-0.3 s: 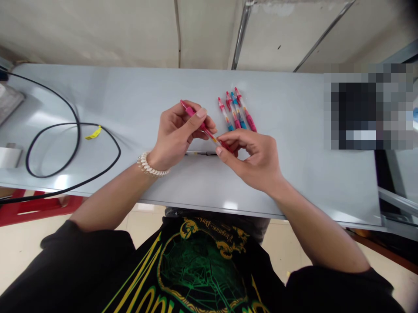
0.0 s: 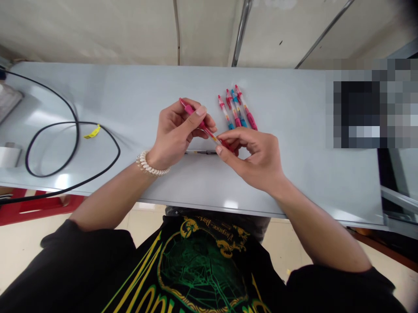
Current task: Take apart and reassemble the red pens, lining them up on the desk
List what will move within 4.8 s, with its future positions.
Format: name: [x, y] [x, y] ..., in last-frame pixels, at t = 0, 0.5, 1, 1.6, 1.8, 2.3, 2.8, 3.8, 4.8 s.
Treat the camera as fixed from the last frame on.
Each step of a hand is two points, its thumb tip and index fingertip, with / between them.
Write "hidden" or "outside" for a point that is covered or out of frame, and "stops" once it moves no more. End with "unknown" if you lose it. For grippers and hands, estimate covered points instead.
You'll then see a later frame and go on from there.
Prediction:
red pen with a clear middle barrel: [208, 130] [208, 130] [208, 130] [208, 130] [209, 130] [209, 127] [207, 123] [206, 124] [204, 121]
left hand: [210, 106]/[203, 116] [208, 106]/[203, 117] [210, 104]/[203, 117] [209, 106]/[202, 117] [209, 103]/[202, 116] [206, 103]/[202, 114] [202, 98]/[200, 115] [201, 97]/[199, 113] [196, 95]/[196, 111]
right hand: [217, 148]/[215, 144] [217, 148]/[217, 144] [217, 148]/[217, 146] [218, 148]/[217, 145] [216, 147]/[216, 144] [218, 140]/[215, 137] [216, 140]/[216, 126] [223, 134]/[219, 133] [221, 139]/[217, 129]

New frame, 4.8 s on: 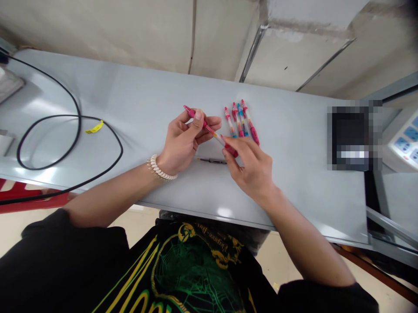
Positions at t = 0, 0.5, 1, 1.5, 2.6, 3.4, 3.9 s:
red pen with a clear middle barrel: [211, 130] [213, 133] [213, 132] [215, 132] [218, 139] [219, 136] [233, 132]
left hand: [207, 106]/[204, 120] [209, 109]/[206, 122] [211, 109]/[207, 123] [214, 109]/[209, 124] [220, 118]/[212, 130] [218, 115]/[214, 123] [226, 131]/[213, 125]
right hand: [226, 150]/[223, 140] [227, 147]/[222, 152] [229, 151]/[222, 138] [230, 147]/[223, 141] [220, 149]/[215, 147] [226, 147]/[224, 139] [246, 134]/[252, 129]

